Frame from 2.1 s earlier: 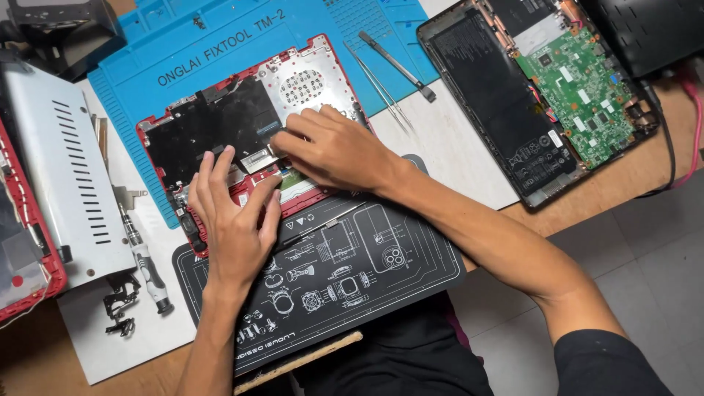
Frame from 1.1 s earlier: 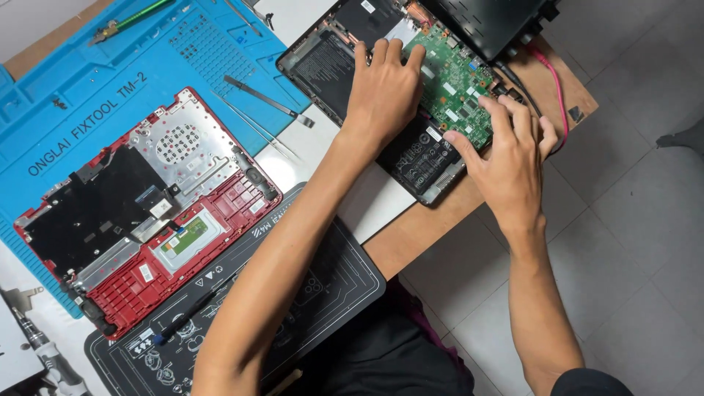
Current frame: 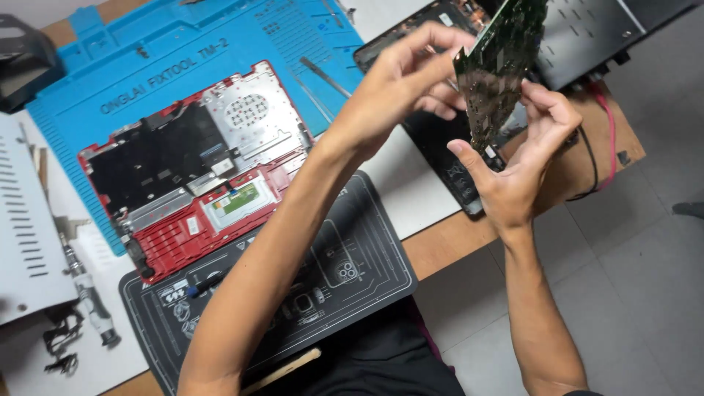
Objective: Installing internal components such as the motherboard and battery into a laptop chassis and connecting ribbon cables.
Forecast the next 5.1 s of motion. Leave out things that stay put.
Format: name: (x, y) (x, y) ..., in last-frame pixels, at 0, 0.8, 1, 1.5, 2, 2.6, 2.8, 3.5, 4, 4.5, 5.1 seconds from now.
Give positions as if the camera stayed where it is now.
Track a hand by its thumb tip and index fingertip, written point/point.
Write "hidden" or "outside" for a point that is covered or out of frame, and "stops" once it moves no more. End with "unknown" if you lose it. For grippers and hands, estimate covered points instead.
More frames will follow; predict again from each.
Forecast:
green laptop motherboard: (500, 66) (166, 104) (143, 124) (138, 129) (147, 136) (156, 145) (157, 144) (159, 142) (159, 141) (160, 140) (167, 145)
left hand: (464, 57)/(474, 50) (101, 136)/(61, 110) (79, 153)/(39, 130) (61, 175)/(21, 135) (68, 181)/(44, 162) (84, 185)/(61, 163) (84, 185)/(64, 164) (82, 182)/(60, 162) (84, 183)/(63, 163) (79, 183)/(60, 163) (89, 185)/(73, 164)
right hand: (455, 141)/(533, 95) (246, 106)/(233, 73) (207, 119)/(197, 91) (189, 111)/(179, 98) (193, 122)/(182, 97) (187, 132)/(178, 109) (189, 130)/(179, 108) (192, 130)/(181, 105) (187, 130)/(177, 105) (186, 127)/(177, 106) (187, 129)/(184, 113)

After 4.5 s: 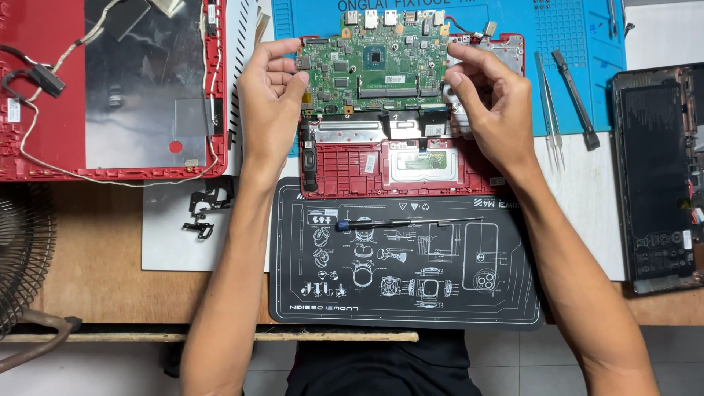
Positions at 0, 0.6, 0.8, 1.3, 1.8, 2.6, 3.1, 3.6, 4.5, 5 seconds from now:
green laptop motherboard: (374, 66) (372, 73) (372, 77) (370, 78) (370, 77) (372, 79) (371, 84) (373, 100) stops
red laptop palmrest chassis: (412, 120) (412, 120) (412, 120) (412, 120) (412, 120) (400, 122) (403, 124) (406, 146) (410, 144) (416, 144)
blue-capped black screwdriver: (391, 223) (391, 223) (391, 223) (391, 223) (380, 218) (528, 129) (527, 124) (535, 147) (587, 174) (590, 169)
left hand: (303, 74)/(300, 45) (302, 78)/(302, 51) (304, 80)/(304, 54) (304, 83)/(299, 53) (316, 83)/(304, 51) (320, 78)/(311, 48) (329, 92)/(319, 67) (340, 102)/(323, 82) (361, 117)/(346, 83) (542, 176)/(541, 145)
right hand: (449, 74)/(448, 47) (446, 75)/(443, 56) (445, 79)/(441, 58) (482, 69)/(479, 43) (396, 222)/(402, 207) (517, 140)/(530, 137) (521, 136)/(530, 139) (527, 156)/(537, 153) (579, 185)/(592, 170) (614, 202)/(634, 187)

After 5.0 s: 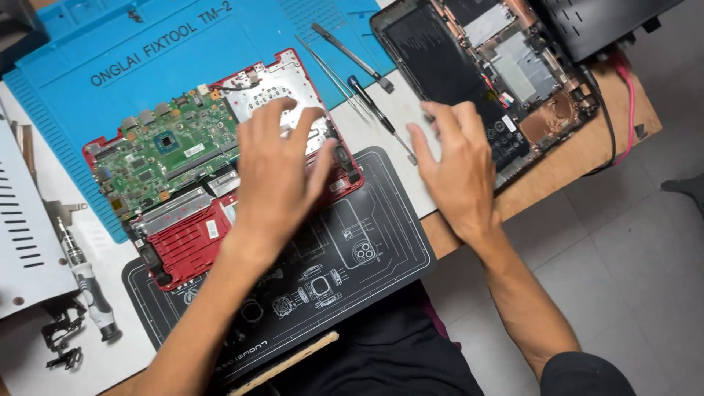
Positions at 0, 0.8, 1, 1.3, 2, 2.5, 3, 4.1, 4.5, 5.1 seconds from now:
flat black laptop battery: (449, 82) (437, 84) (441, 79) (450, 79) (472, 68) (268, 144) (235, 195) (238, 203) (239, 203) (234, 206)
left hand: (334, 141)/(318, 114) (499, 173)/(494, 112) (503, 170)/(493, 112) (502, 169)/(501, 104) (456, 62)/outside (141, 177)/(172, 151) (139, 241)/(108, 208) (156, 238)/(135, 213) stops
right hand: (414, 128)/(422, 107) (525, 112)/(531, 120) (524, 104)/(528, 119) (524, 104)/(525, 135) (539, 61)/(502, 44) (367, 116)/(361, 61) (315, 156)/(298, 114) (314, 175)/(295, 128) (314, 179)/(295, 133) (302, 167)/(290, 139)

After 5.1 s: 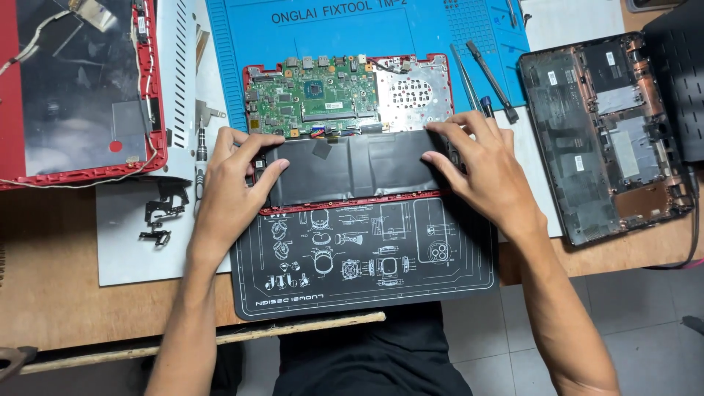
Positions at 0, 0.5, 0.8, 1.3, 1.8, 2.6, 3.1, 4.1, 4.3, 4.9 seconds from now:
flat black laptop battery: (352, 167) (343, 167) (343, 167) (443, 96) (549, 106) (558, 111) stops
black ribbon cable with blue tip: (373, 129) (373, 129) (373, 129) (373, 129) (375, 129) (377, 159) (378, 162) (369, 134) stops
left hand: (283, 162)/(281, 140) (286, 158)/(278, 140) (276, 150)/(273, 140) (321, 132)/(321, 99) (366, 133)/(369, 121) (375, 148)/(360, 130) (371, 146)/(360, 129) (355, 139)/(359, 128) stops
right hand: (427, 157)/(427, 129) (390, 157)/(397, 130) (389, 144)/(399, 128) (459, 170)/(507, 104) (529, 154)/(596, 129) (418, 139)/(418, 129) (386, 127)/(385, 124) (380, 132)/(374, 129) (376, 134)/(370, 132) (378, 135)/(370, 133)

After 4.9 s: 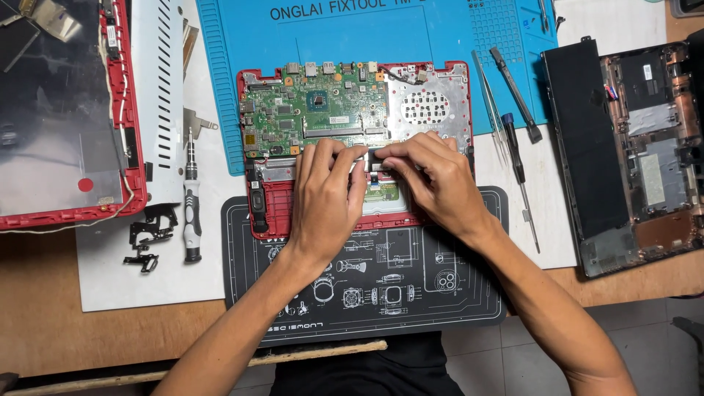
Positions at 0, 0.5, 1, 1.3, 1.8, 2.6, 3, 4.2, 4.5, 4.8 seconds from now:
left hand: (356, 163)/(364, 152) (358, 162)/(366, 150) (355, 162)/(367, 151) (353, 163)/(367, 152) (351, 164)/(366, 153) (353, 163)/(366, 152) (352, 164)/(367, 153) (377, 162)/(366, 155) stops
right hand: (388, 159)/(379, 157) (386, 157)/(379, 155) (384, 160)/(377, 158) (387, 157)/(384, 153) (387, 159)/(381, 154) (388, 160)/(383, 158) (386, 159)/(385, 153) (398, 154)/(398, 149) stops

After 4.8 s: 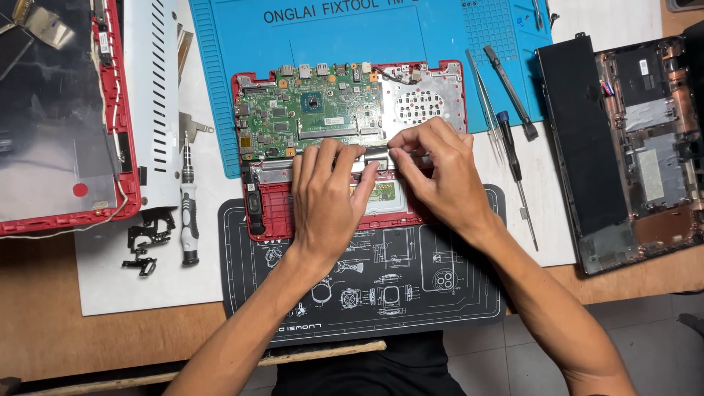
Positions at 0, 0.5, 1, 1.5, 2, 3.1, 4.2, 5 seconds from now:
left hand: (371, 164)/(362, 155) (373, 161)/(361, 155) (371, 152)/(361, 155) (371, 154)/(360, 157) (369, 155)/(361, 155) (352, 148)/(361, 144) stops
right hand: (393, 154)/(392, 148) (384, 170)/(394, 148) (387, 153)/(393, 148) (382, 170)/(393, 149) (381, 167)/(392, 148) (380, 166)/(392, 149) (391, 152)/(393, 141) (391, 148)/(403, 155)

